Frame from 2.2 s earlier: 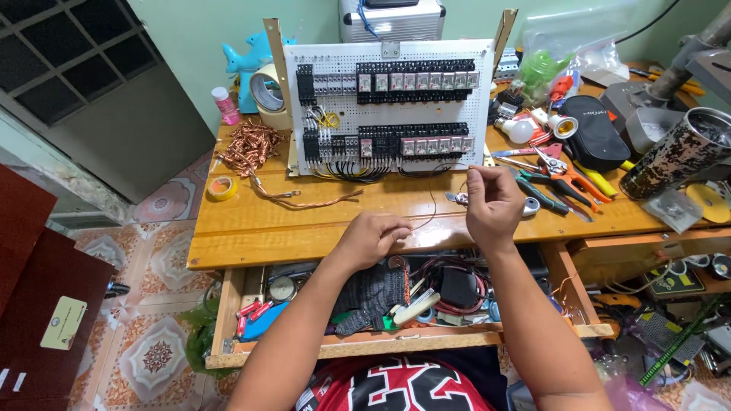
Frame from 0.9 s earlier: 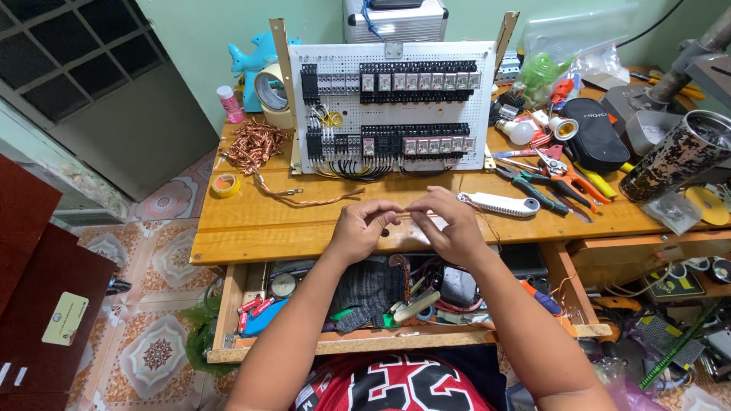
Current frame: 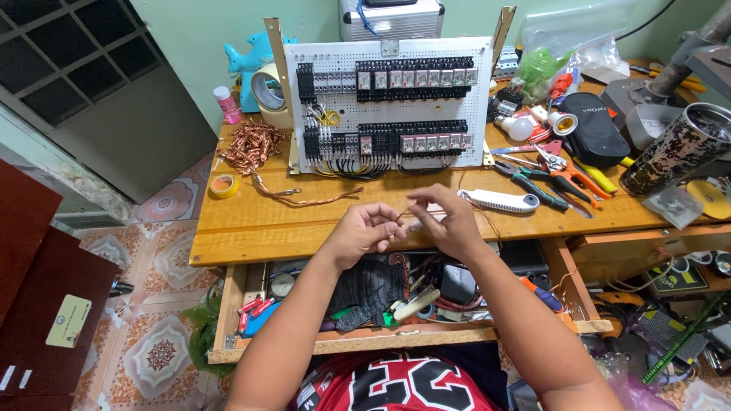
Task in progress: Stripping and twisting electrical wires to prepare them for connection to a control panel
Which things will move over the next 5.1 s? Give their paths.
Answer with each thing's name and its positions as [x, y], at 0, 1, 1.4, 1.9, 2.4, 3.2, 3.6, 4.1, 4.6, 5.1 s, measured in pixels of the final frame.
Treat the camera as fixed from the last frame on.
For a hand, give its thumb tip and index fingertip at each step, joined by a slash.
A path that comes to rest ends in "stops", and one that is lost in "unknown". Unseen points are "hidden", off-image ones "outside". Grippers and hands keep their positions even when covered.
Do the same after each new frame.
thin bare copper wire: [404, 212] [376, 214] [402, 216] [384, 200] [398, 215] [383, 199] [390, 201] [401, 207] [413, 196] [389, 199]
left hand: [399, 226]/[401, 221] [384, 200]/[384, 185] [389, 225]/[400, 219] [365, 195]/[371, 180] [390, 223]/[395, 215] [350, 191]/[355, 173] [376, 202]/[380, 180] [388, 217]/[389, 220] [386, 210]/[391, 211] [349, 186]/[360, 177]
right hand: [411, 207]/[409, 197] [384, 232]/[379, 223] [408, 212]/[406, 207] [395, 214]/[389, 209] [408, 210]/[403, 204] [399, 227]/[388, 216] [400, 229]/[393, 227] [426, 205]/[414, 206] [447, 193]/[432, 179] [414, 211]/[405, 214]

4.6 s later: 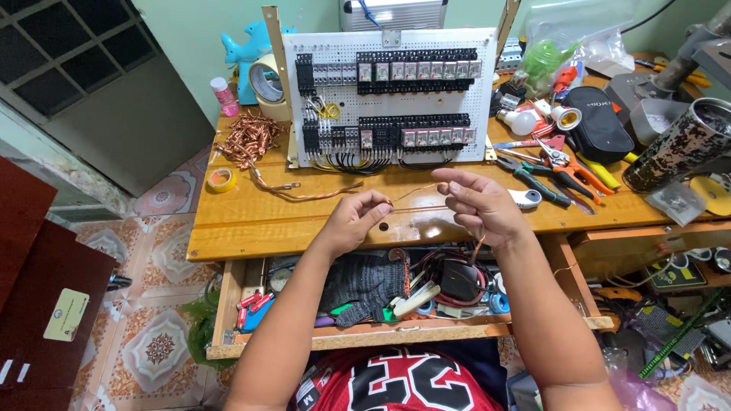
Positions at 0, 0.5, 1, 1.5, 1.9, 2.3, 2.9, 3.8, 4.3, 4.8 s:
thin bare copper wire: [416, 191] [391, 193] [399, 210] [388, 199] [402, 205] [391, 198] [402, 202] [384, 193] [384, 212] [401, 219]
left hand: [388, 205]/[393, 205] [351, 180]/[362, 170] [391, 210]/[396, 196] [364, 183]/[372, 176] [396, 211]/[401, 200] [377, 193]/[382, 174] [390, 201]/[397, 202] [384, 199]/[372, 170] [392, 204]/[389, 188] [396, 218]/[403, 219]
right hand: [451, 187]/[436, 173] [417, 206]/[408, 209] [410, 217]/[401, 216] [399, 217]/[391, 216] [412, 208]/[404, 207] [395, 216]/[387, 214] [413, 202]/[406, 201] [395, 221]/[388, 215] [391, 238]/[385, 234] [406, 222]/[402, 216]

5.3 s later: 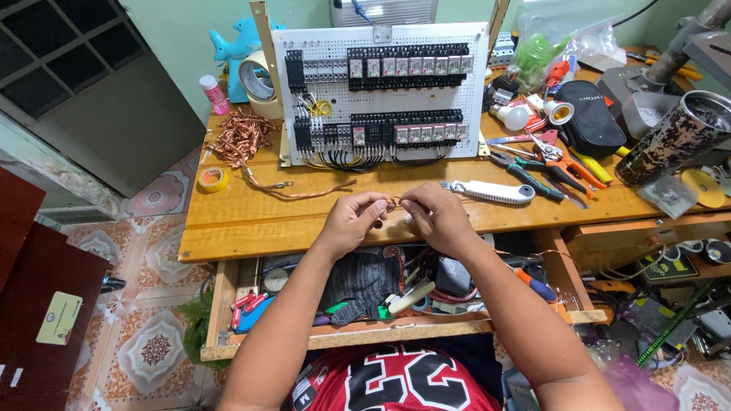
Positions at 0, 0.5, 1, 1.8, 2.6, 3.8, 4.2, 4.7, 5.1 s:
thin bare copper wire: [394, 203] [395, 211] [389, 210] [400, 203] [399, 214] [402, 229] [403, 221] [396, 219] [398, 216]
left hand: [385, 203]/[394, 201] [393, 212]/[398, 214] [385, 199]/[381, 183] [393, 203]/[391, 198] [388, 208]/[403, 220] [402, 232]/[398, 241] [401, 228]/[400, 232] [394, 221]/[396, 221] [400, 224]/[401, 204]
right hand: [404, 200]/[400, 199] [395, 216]/[391, 202] [400, 205]/[396, 204] [413, 196]/[409, 195] [409, 204]/[403, 204] [404, 223]/[407, 225] [403, 225]/[412, 225] [399, 223]/[402, 223] [400, 221]/[401, 223]

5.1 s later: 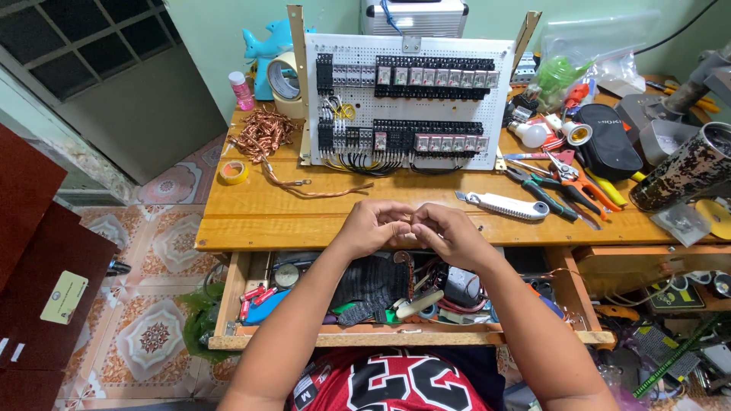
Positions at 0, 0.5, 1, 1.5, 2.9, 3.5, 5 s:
thin bare copper wire: [411, 221] [412, 212] [406, 210] [411, 209] [414, 212] [409, 205] [412, 207]
left hand: [412, 230]/[414, 211] [412, 217]/[411, 209] [411, 216]/[403, 198] [415, 218]/[411, 199] [415, 210]/[414, 206] [399, 208]/[401, 213] [406, 209]/[407, 202]
right hand: [414, 227]/[415, 229] [417, 217]/[415, 211] [418, 214]/[409, 206] [422, 209]/[415, 203] [420, 208]/[412, 212] [432, 206]/[428, 200] [406, 222]/[409, 225]

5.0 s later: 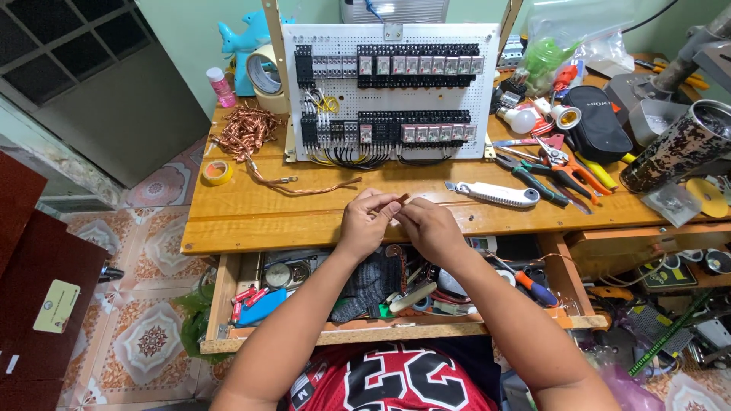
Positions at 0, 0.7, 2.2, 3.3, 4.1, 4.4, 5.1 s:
thin bare copper wire: [402, 200] [395, 219] [386, 183] [392, 209] [402, 215] [398, 201] [404, 216]
left hand: [397, 202]/[397, 195] [391, 224]/[396, 227] [380, 187]/[385, 186] [389, 207]/[390, 205] [401, 224]/[402, 221] [393, 203]/[393, 197] [401, 219]/[402, 213]
right hand: [397, 216]/[400, 218] [400, 218]/[398, 218] [406, 202]/[396, 201] [401, 215]/[396, 212] [409, 208]/[404, 204] [395, 216]/[390, 213] [408, 202]/[403, 201]

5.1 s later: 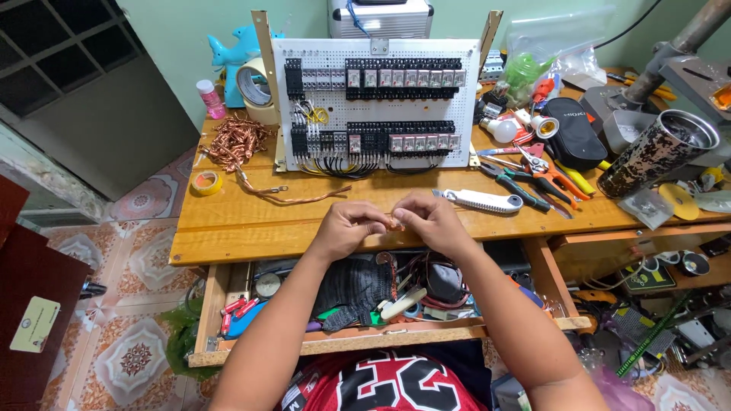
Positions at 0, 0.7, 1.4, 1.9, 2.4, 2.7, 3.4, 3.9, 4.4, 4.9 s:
thin bare copper wire: [393, 223] [398, 241] [388, 220] [373, 201] [393, 216] [364, 198] [404, 228] [345, 201] [385, 201] [370, 197]
left hand: [391, 226]/[391, 220] [395, 238]/[394, 237] [385, 219]/[383, 219] [371, 202]/[369, 199] [387, 214]/[388, 212] [354, 188]/[353, 187] [400, 238]/[399, 233] [322, 179]/[322, 181] [383, 200]/[378, 199] [367, 198]/[363, 197]
right hand: [397, 209]/[392, 208] [401, 208]/[397, 202] [396, 217]/[392, 215] [384, 232]/[377, 225] [389, 226]/[385, 224] [380, 243]/[379, 241] [403, 208]/[402, 214] [385, 267]/[389, 268] [381, 240]/[378, 200] [394, 218]/[394, 219]

